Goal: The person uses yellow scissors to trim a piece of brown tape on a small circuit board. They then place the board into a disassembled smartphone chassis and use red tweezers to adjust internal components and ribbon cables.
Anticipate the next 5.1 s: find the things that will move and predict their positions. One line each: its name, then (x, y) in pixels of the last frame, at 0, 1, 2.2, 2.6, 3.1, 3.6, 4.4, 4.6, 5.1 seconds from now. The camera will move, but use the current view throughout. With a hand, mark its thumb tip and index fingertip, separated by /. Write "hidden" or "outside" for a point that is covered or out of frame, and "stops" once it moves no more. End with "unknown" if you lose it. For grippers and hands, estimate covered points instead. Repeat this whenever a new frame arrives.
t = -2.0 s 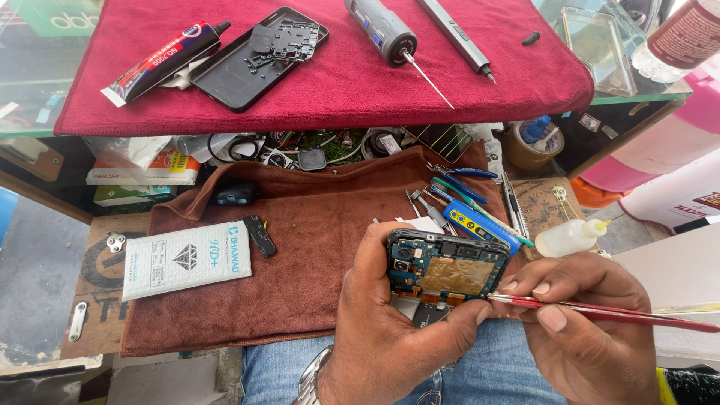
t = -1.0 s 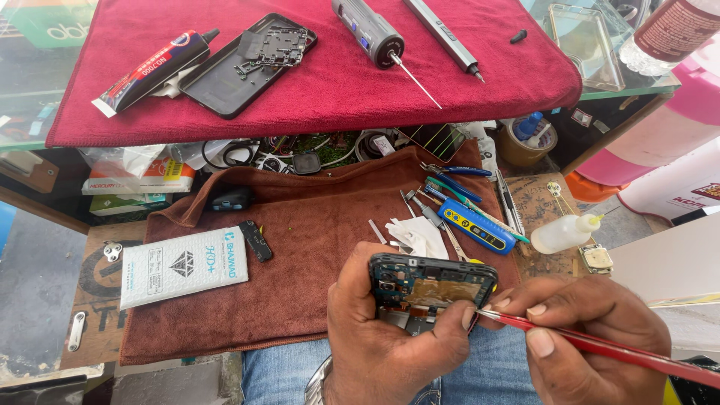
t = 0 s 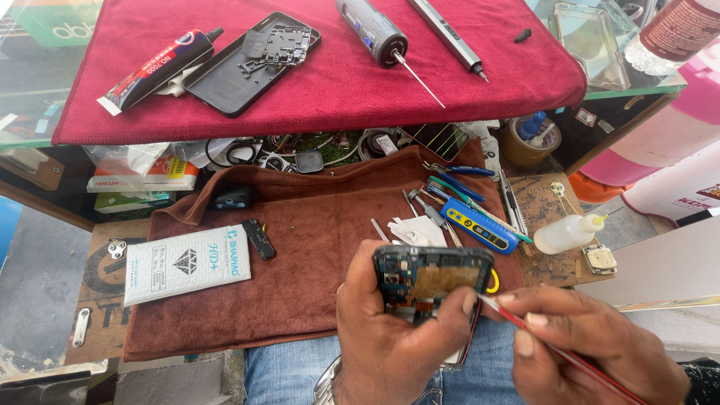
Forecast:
opened smartphone chassis: (431, 295) (444, 273) (313, 229) (103, 232) (54, 253) (83, 239) (225, 213) (310, 244) (331, 260)
red tweezers: (568, 354) (542, 312) (494, 308) (431, 294) (374, 255) (373, 248) (398, 240) (411, 232) (398, 229)
left hand: (471, 295)/(432, 269) (455, 264)/(429, 240) (276, 192)/(272, 184) (43, 224)/(70, 199) outside outside (183, 196)/(209, 169) (304, 208)/(312, 196) (333, 236)/(317, 227)
right hand: (527, 328)/(540, 306) (484, 277)/(477, 265) (452, 283)/(440, 275) (423, 306)/(435, 300) (366, 271)/(373, 251) (368, 261)/(375, 248) (394, 248)/(399, 235) (407, 242)/(411, 226) (385, 241)/(390, 226)

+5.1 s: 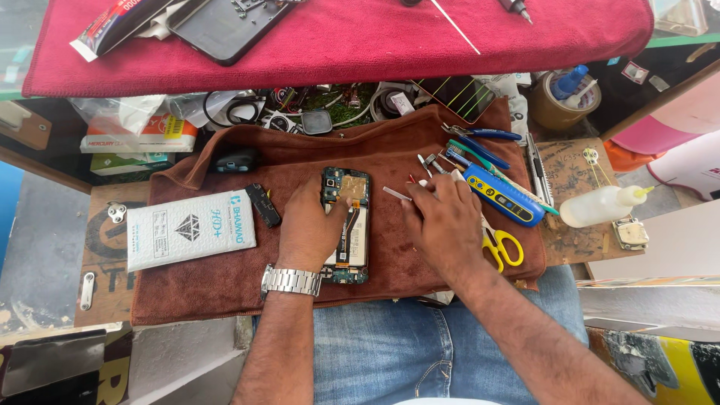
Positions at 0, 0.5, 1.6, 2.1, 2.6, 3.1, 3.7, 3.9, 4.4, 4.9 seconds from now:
opened smartphone chassis: (345, 225) (350, 229) (367, 227) (345, 249) (347, 239) (348, 239) (340, 238) (343, 238) stops
red tweezers: (420, 194) (422, 210) (422, 210) (422, 210) (422, 210) (422, 210) (422, 210) (421, 211) (463, 198) (421, 213)
small clear nozzle cap: (396, 195) (394, 197) (528, 235) (703, 213) (676, 165) hidden hidden hidden hidden hidden
left hand: (348, 199)/(331, 189) (330, 189)/(328, 177) (354, 261)/(400, 221) (374, 272)/(373, 220) (387, 280)/(376, 218) (388, 282)/(368, 216) (413, 280)/(384, 222) (414, 280)/(388, 224) (387, 259)/(349, 205) (361, 248)/(342, 208)
right hand: (405, 206)/(411, 189) (400, 207)/(403, 194) (522, 246)/(526, 235) (693, 215)/(706, 213) (663, 172)/(672, 165) (594, 194)/(606, 187) (455, 249)/(468, 225) (428, 236)/(435, 208) (442, 226)/(444, 203) (387, 218)/(388, 206)

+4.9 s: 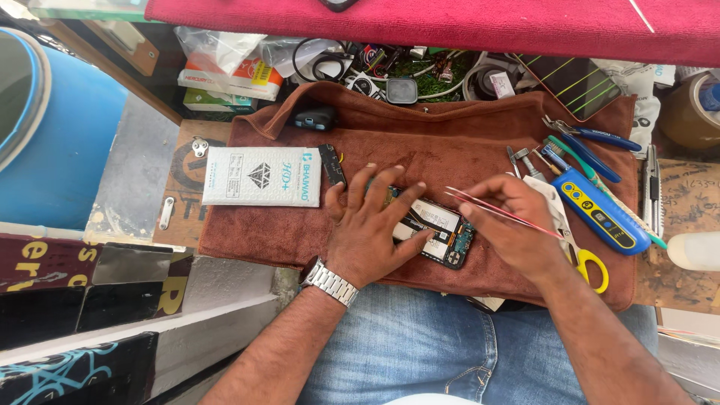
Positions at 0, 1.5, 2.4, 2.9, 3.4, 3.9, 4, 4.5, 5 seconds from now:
opened smartphone chassis: (416, 220) (417, 233) (411, 233) (414, 236) (418, 236) (420, 237) (419, 234) (418, 235) (423, 233)
red tweezers: (504, 213) (526, 255) (485, 287) (513, 289) (525, 277) (532, 263) (529, 258) (475, 226) (501, 181)
left hand: (429, 235)/(419, 188) (425, 234)/(433, 219) (464, 282)/(458, 228) (473, 296)/(459, 232) (472, 300)/(455, 231) (472, 298)/(456, 234) (470, 295)/(456, 234) (461, 296)/(454, 238) (466, 289)/(461, 229)
right hand: (464, 210)/(467, 197) (484, 250)/(484, 245) (465, 257)/(474, 256) (479, 264)/(485, 257) (488, 257)/(491, 249) (488, 250)/(486, 243) (491, 251)/(486, 242) (471, 235)/(468, 223) (480, 211)/(486, 181)

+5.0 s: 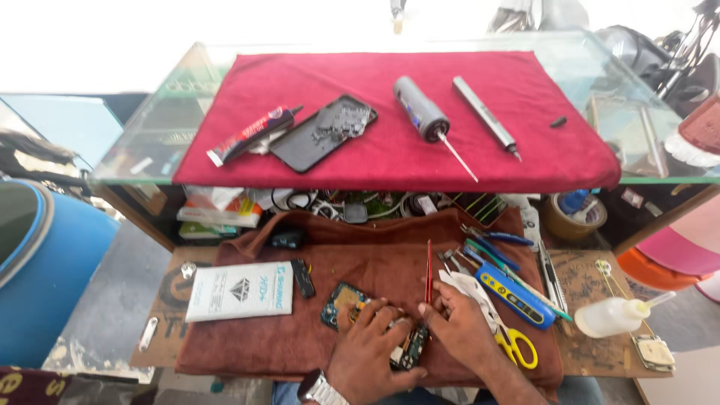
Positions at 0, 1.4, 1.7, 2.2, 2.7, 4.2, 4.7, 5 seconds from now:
red tweezers: (429, 279) (420, 291) stops
black plastic phone speaker cover: (303, 278) (303, 278) (300, 283) (424, 346) (438, 338) (409, 345) stops
left hand: (419, 377)/(407, 321) (302, 312)/(282, 254) (315, 306)/(300, 255) (422, 378)/(430, 316) (411, 372)/(396, 313) (376, 373)/(386, 318) stops
right hand: (423, 305)/(425, 281) (432, 314)/(444, 323) (427, 321)/(440, 323) (437, 340)/(439, 310) (455, 331)/(454, 318) (424, 333)/(424, 323) (422, 335)/(422, 327) (425, 336)/(423, 330)

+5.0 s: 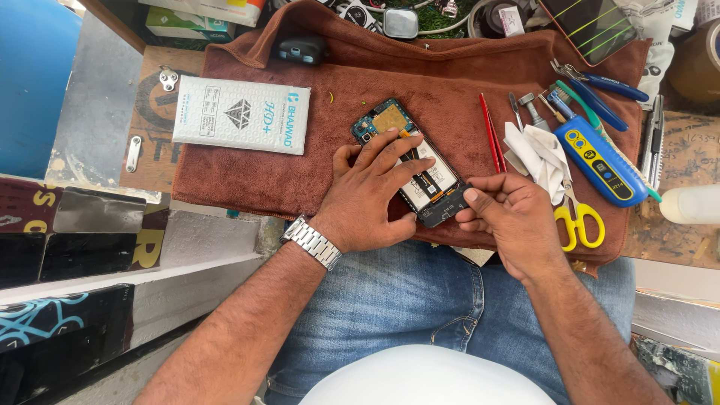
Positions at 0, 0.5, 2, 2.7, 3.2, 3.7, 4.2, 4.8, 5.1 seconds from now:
opened smartphone chassis: (411, 162) (411, 162) (419, 158) (418, 156) (420, 157) (426, 156) (413, 134) (415, 145) (412, 173)
black plastic phone speaker cover: (446, 206) (446, 204) (452, 202) (452, 203) (455, 203) (463, 190) (434, 161) (417, 194) (403, 230)
left hand: (402, 224)/(428, 167) (406, 229)/(428, 167) (420, 223)/(434, 169) (422, 222)/(434, 154) (422, 226)/(437, 154) (451, 218)/(449, 197) (418, 181)/(411, 157) (382, 170)/(371, 132) (405, 181)/(385, 142)
right hand: (472, 192)/(469, 185) (466, 190)/(466, 182) (476, 183)/(470, 179) (475, 195)/(464, 186) (483, 190)/(468, 186) (491, 168)/(481, 159) (456, 173)/(455, 143) (444, 203)/(445, 185) (422, 245)/(421, 233)

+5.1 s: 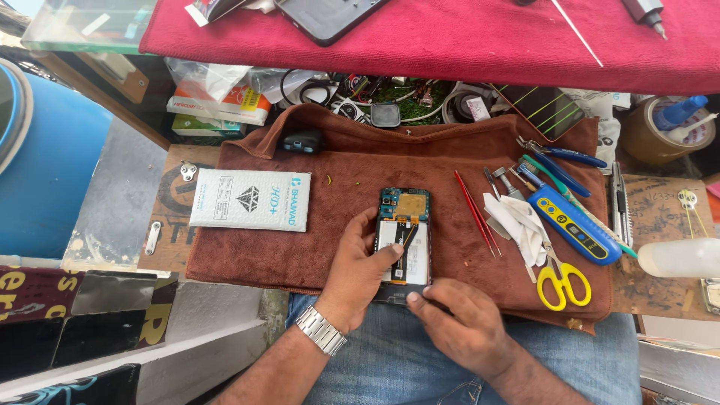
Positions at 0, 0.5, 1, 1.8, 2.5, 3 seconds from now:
opened smartphone chassis: (403, 245) (428, 272) (424, 279) (419, 291) (414, 284) (414, 286)
black plastic phone speaker cover: (399, 294) (394, 317) (391, 323) (379, 330) stops
left hand: (398, 249)/(379, 214) (416, 271)/(428, 243) (419, 246)/(421, 258) (422, 257)/(422, 269) (415, 250)/(419, 263) (416, 251)/(417, 262)
right hand: (418, 308)/(416, 296) (466, 249)/(458, 232) (458, 259)/(454, 241) (460, 248)/(446, 253) (463, 256)/(449, 238) (452, 250)/(443, 247)

